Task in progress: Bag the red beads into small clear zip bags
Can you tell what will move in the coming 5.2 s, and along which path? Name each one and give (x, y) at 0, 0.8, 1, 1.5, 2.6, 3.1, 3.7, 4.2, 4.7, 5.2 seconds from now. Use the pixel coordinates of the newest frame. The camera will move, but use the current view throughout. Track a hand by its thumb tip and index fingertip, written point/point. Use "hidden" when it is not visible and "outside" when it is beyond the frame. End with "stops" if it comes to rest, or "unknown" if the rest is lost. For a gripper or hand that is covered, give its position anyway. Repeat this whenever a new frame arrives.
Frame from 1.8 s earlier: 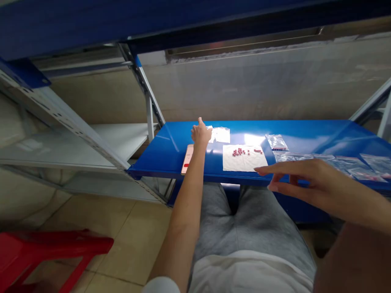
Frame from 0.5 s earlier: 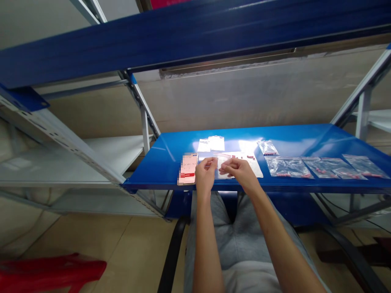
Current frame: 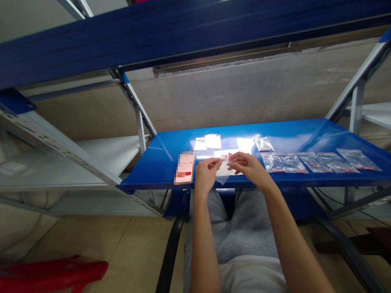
left hand: (222, 161)/(224, 162) (233, 168)/(225, 155) (231, 170)/(224, 157) (234, 172)/(226, 158) stops
right hand: (228, 164)/(230, 163) (230, 161)/(231, 163) (253, 155)/(253, 156) (251, 155)/(251, 155) (251, 153)/(249, 154) (251, 154)/(249, 154) (233, 163)/(231, 166) (248, 154)/(246, 153) (247, 153)/(247, 154) (242, 156)/(240, 157)

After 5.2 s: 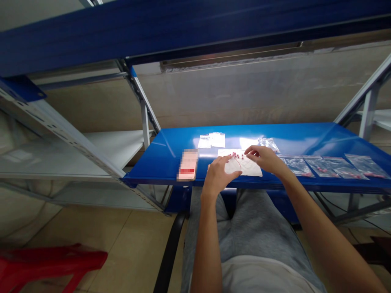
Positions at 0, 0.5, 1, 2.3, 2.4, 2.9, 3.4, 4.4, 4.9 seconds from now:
left hand: (240, 172)/(234, 157) (239, 172)/(232, 157) (241, 173)/(236, 158) (239, 172)/(233, 158) (238, 172)/(232, 158) (238, 176)/(231, 163) (236, 173)/(229, 161) (228, 162)/(225, 157) (221, 155)/(222, 157)
right hand: (247, 156)/(244, 156) (252, 155)/(249, 156) (238, 166)/(237, 169) (239, 160)/(237, 164) (245, 162)/(243, 161) (249, 165)/(247, 162) (243, 158)/(242, 158) (234, 164)/(233, 165) (235, 159)/(236, 163)

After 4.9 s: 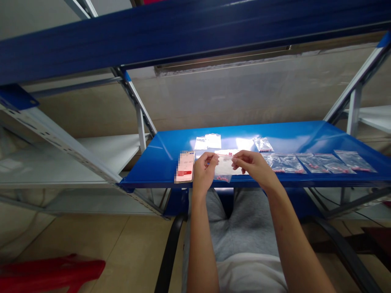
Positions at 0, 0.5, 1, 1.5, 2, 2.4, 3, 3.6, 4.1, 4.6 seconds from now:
small clear zip bag: (224, 168) (228, 168) (232, 171) (238, 172) (232, 172) (232, 171) (230, 168) (231, 169) (235, 167) (240, 164)
left hand: (218, 156)/(219, 157) (221, 158)/(220, 160) (227, 160)/(225, 162) (230, 162)/(231, 161) (227, 159)/(229, 161) (227, 158)/(229, 162) (227, 156)/(228, 158) (229, 158)/(230, 160) (229, 161)/(230, 155) (234, 161)/(235, 164)
right hand: (231, 159)/(233, 163) (233, 159)/(233, 161) (232, 161)/(234, 164) (235, 162)/(235, 164) (231, 162)/(232, 166) (229, 160)/(231, 164) (234, 159)/(235, 163) (233, 163)/(234, 164) (239, 157)/(240, 161) (248, 155)/(248, 158)

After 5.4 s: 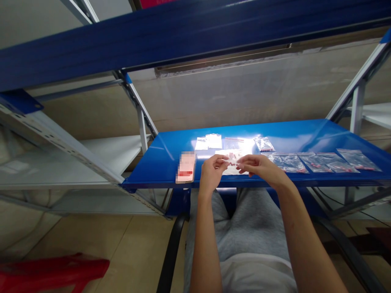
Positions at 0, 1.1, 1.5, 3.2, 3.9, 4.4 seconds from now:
small clear zip bag: (234, 153) (233, 153) (235, 151) (288, 143) (285, 144) (285, 144)
left hand: (229, 164)/(229, 160) (234, 165)/(234, 164) (236, 163)/(235, 165) (282, 144)/(283, 145) (226, 141)/(231, 139) (214, 147)/(218, 144)
right hand: (237, 166)/(238, 167) (236, 165)/(237, 163) (241, 163)/(242, 159) (290, 148)/(290, 145) (248, 140)/(246, 136) (221, 145)/(218, 137)

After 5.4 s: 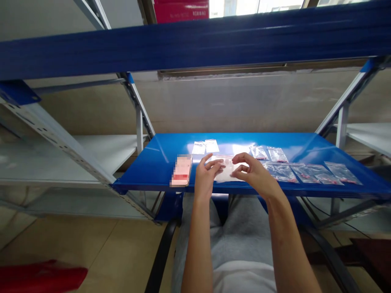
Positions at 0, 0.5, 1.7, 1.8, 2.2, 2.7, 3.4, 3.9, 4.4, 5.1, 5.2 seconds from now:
small clear zip bag: (224, 168) (226, 181) (223, 177) (221, 176) (220, 176) (218, 177) (217, 171) (220, 169) (218, 171) stops
left hand: (221, 162)/(215, 154) (225, 169)/(226, 167) (222, 163)/(224, 162) (220, 163)/(221, 161) (218, 163)/(219, 161) (221, 166)/(220, 159) (227, 175)/(220, 157) (233, 173)/(225, 159) (226, 175)/(219, 161) (222, 174)/(215, 163) (222, 174)/(215, 163)
right hand: (232, 173)/(234, 164) (234, 168)/(236, 171) (230, 165)/(230, 168) (228, 162)/(228, 168) (221, 166)/(218, 170) (223, 167)/(222, 170) (221, 165)/(220, 173) (227, 163)/(227, 170) (244, 162)/(242, 162) (237, 161)/(234, 161) (238, 160)/(235, 160)

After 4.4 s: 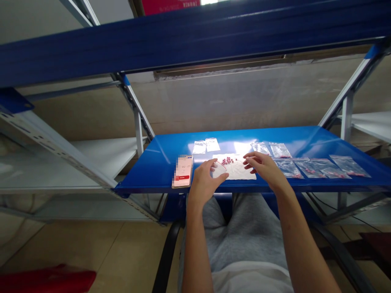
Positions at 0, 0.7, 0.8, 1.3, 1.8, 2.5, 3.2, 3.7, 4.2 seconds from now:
small clear zip bag: (219, 170) (218, 171) (217, 171) (223, 173) (223, 172) (221, 173) (223, 173) (221, 174) (215, 184)
red bead: (236, 160) (236, 158) (236, 158) (225, 167) hidden hidden hidden hidden hidden
left hand: (228, 174)/(220, 160) (224, 173)/(216, 162) (223, 173)/(215, 162) (233, 176)/(229, 164) (231, 177)/(225, 163) (228, 178)/(222, 164) (230, 177)/(225, 165) (228, 177)/(222, 165) (222, 173)/(214, 169)
right hand: (246, 159)/(243, 160) (239, 159)/(235, 158) (239, 158)/(236, 158) (225, 168)/(225, 173) (241, 157)/(238, 157) (235, 160)/(234, 161) (228, 166)/(227, 169) (231, 162)/(230, 162) (230, 161)/(229, 162)

